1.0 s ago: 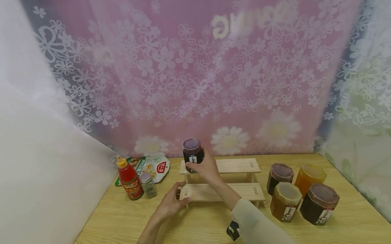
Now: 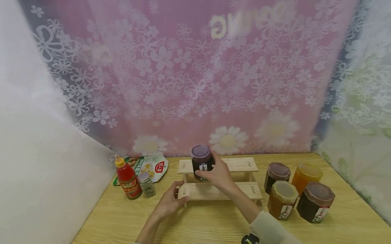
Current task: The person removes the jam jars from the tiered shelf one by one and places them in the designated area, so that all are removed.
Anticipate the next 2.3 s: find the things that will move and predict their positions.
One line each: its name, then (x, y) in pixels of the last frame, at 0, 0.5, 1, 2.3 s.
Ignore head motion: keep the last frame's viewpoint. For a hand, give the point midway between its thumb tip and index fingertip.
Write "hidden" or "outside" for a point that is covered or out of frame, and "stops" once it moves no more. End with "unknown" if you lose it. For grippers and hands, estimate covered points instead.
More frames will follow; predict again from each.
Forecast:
dark jam jar with purple lid: (202, 162) (208, 169) (226, 180) (296, 219)
right hand: (205, 159) (211, 166) (230, 178) (301, 208)

